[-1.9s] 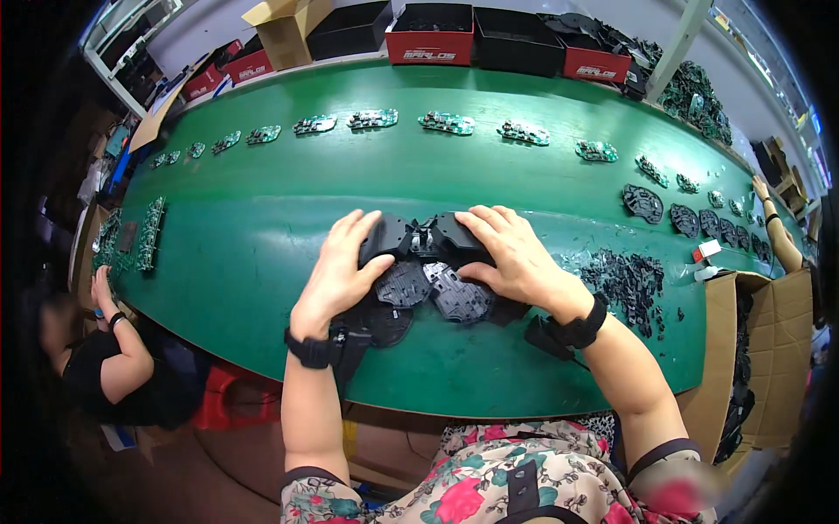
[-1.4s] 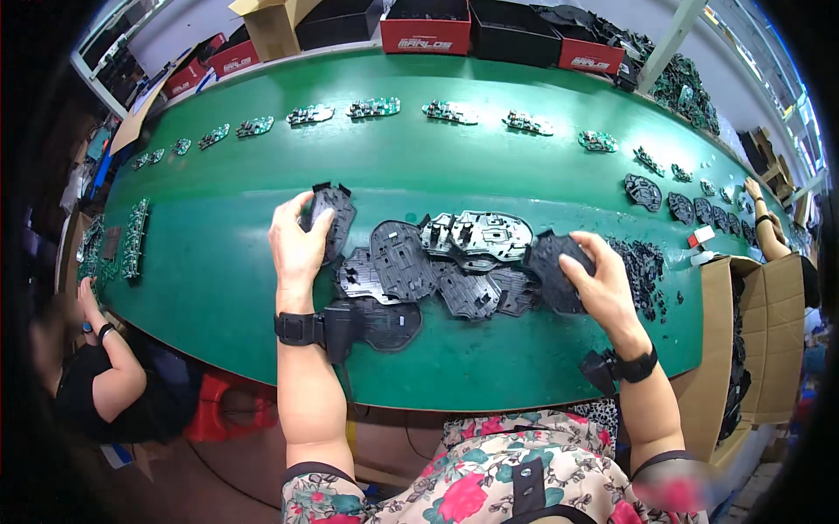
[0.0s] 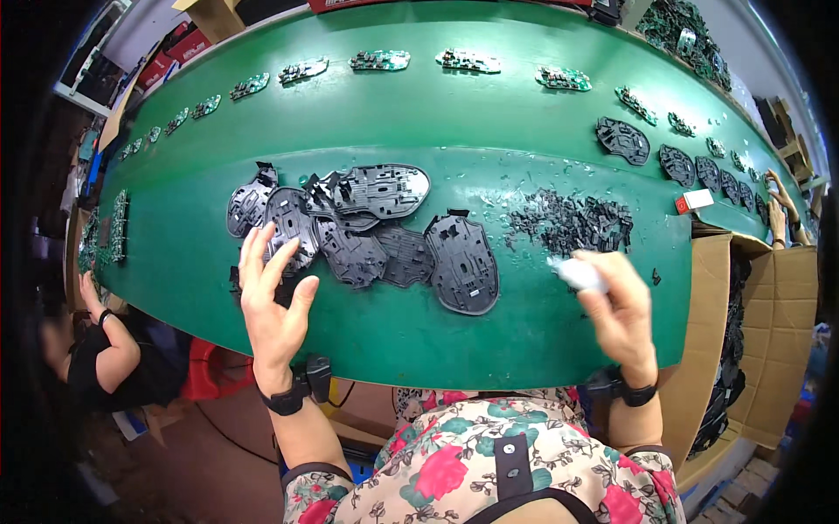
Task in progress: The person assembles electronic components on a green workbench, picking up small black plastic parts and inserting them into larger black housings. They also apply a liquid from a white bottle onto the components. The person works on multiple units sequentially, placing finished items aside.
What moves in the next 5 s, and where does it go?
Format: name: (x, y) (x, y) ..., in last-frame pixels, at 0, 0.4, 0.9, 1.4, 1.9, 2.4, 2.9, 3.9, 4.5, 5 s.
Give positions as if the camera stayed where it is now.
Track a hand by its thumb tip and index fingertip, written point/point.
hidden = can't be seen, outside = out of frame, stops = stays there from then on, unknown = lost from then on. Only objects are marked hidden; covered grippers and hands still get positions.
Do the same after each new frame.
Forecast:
small white squeeze bottle: (578, 274) (519, 302) (513, 297) (414, 253) (367, 243) (424, 172) (432, 172) (281, 227) (271, 191) (267, 188)
black plastic mouse housing: (351, 252) (351, 252) (351, 252) (336, 265) (334, 283) (312, 294) stops
left hand: (317, 279)/(294, 242) (359, 294)/(356, 269) (351, 305)/(349, 279) (370, 314)/(353, 309) (369, 326)/(355, 327) (325, 320)/(317, 322) (325, 313)/(314, 316) (305, 305)/(290, 289) (322, 292)/(293, 264) (275, 300)/(241, 283)
right hand: (578, 289)/(580, 257) (526, 311)/(524, 289) (523, 305)/(519, 279) (427, 265)/(426, 238) (380, 256)/(377, 231) (435, 175)/(439, 157) (441, 174)/(447, 160) (306, 236)/(298, 214) (281, 196)/(285, 180) (277, 190)/(282, 175)

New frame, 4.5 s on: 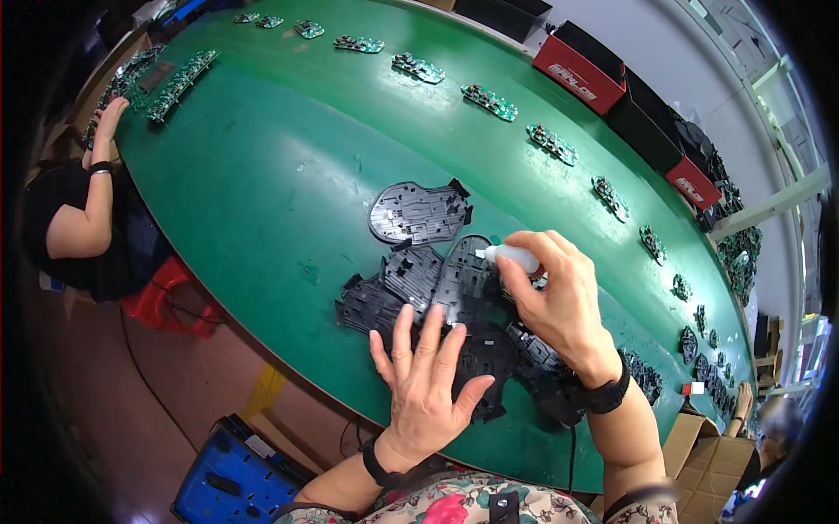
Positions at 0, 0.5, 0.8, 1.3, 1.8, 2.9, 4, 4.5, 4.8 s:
small white squeeze bottle: (514, 258) (514, 253) (455, 313) (429, 327) (414, 202) (751, 363) (683, 407) stops
black plastic mouse housing: (558, 297) (558, 297) (558, 297) (558, 297) (558, 297) (558, 297) (549, 292) (557, 303) (579, 299)
left hand: (491, 377)/(456, 328) (434, 364)/(398, 324) (389, 363)/(349, 326) (391, 358)/(351, 325) (387, 353)/(350, 317) (360, 326)/(341, 297) (511, 309)/(538, 247) (507, 308)/(545, 264) (525, 301)/(564, 258)
right hand: (503, 262)/(512, 247) (507, 255)/(517, 242) (461, 325)/(470, 301) (441, 336)/(448, 315) (420, 217)/(431, 194) (734, 364)/(734, 335) (666, 409)/(677, 397) (667, 399)/(678, 393) (663, 400)/(674, 394)

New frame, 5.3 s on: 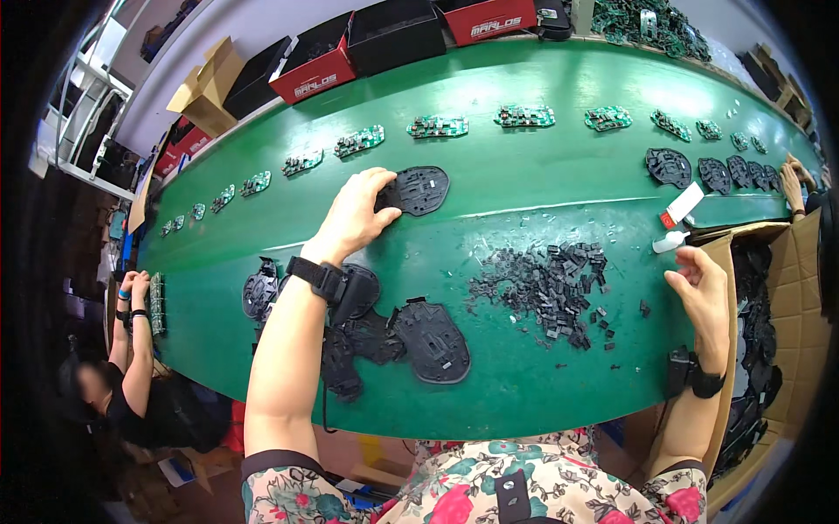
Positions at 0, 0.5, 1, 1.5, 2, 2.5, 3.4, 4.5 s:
black plastic mouse housing: (431, 341) (432, 346) (435, 337) (424, 340) (424, 340) (424, 340) (424, 340) (412, 335)
tiny black plastic part: hidden hidden (480, 258) (455, 215) (427, 171) (443, 174) (446, 179) hidden
left hand: (396, 212)/(393, 175) (418, 354)/(439, 313) (415, 343)/(418, 309) (410, 257)/(410, 216) (421, 174)/(421, 169) (432, 177)/(426, 175) (433, 180)/(429, 177) (400, 340)/(396, 312)
right hand: (669, 276)/(676, 254) (548, 291)/(550, 282) (486, 254)/(487, 249) (465, 213)/(461, 203) (434, 167)/(435, 153) (450, 176)/(455, 170) (456, 175)/(457, 171) (534, 246)/(537, 243)

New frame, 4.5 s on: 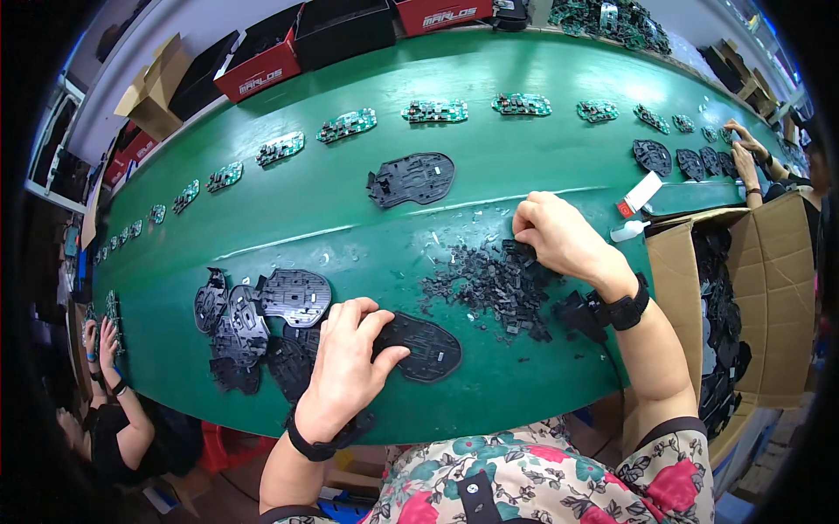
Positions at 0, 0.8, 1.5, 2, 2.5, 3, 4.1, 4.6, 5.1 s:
black plastic mouse housing: (414, 346) (317, 200) (322, 198) (330, 196) stops
tiny black plastic part: (516, 241) (420, 165) (416, 162) hidden hidden hidden hidden hidden hidden
tiny black plastic part: hidden hidden hidden (416, 257) (394, 255) (355, 177) (375, 176) stops
left hand: (393, 349)/(386, 320) (300, 196)/(290, 198) (316, 198)/(307, 191) (410, 261)/(405, 250) (395, 258)/(389, 251) (349, 179)/(347, 178) (363, 177)/(357, 175) stops
right hand: (524, 237)/(526, 234) (429, 158)/(424, 158) (421, 161)/(424, 156) (445, 184)/(448, 180) (406, 256)/(413, 249) (370, 158)/(379, 160) (388, 170)/(385, 167) (383, 175)/(387, 166) (391, 169)/(391, 160)

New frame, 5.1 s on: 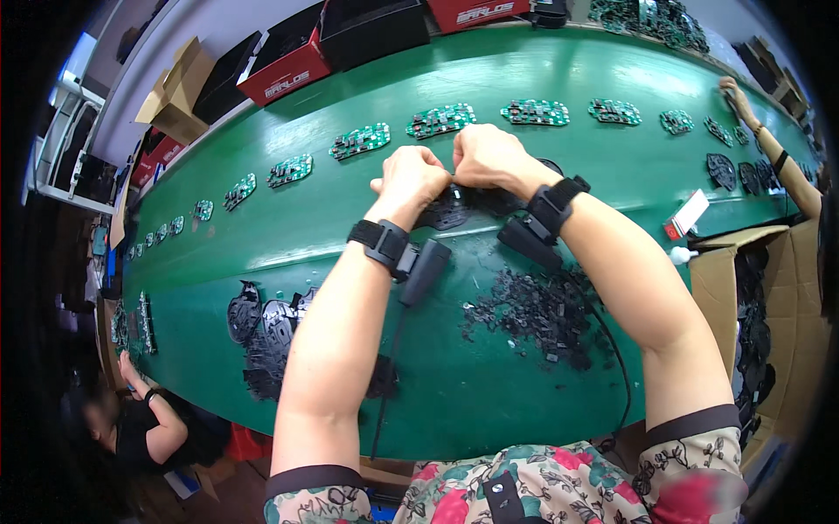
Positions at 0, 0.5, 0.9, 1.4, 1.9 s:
black plastic mouse housing: (349, 332) (349, 332) (336, 316) (344, 317) (351, 303)
tiny black plastic part: hidden hidden (590, 254) (613, 247) (457, 169)
left hand: (442, 181)/(434, 177) (358, 276)/(350, 257) (357, 327)/(339, 289) (356, 308)/(345, 273) (334, 292)/(325, 272)
right hand: (467, 174)/(465, 164) (601, 247)/(602, 237) (595, 255)/(601, 249) (622, 244)/(621, 240) (465, 166)/(464, 165)

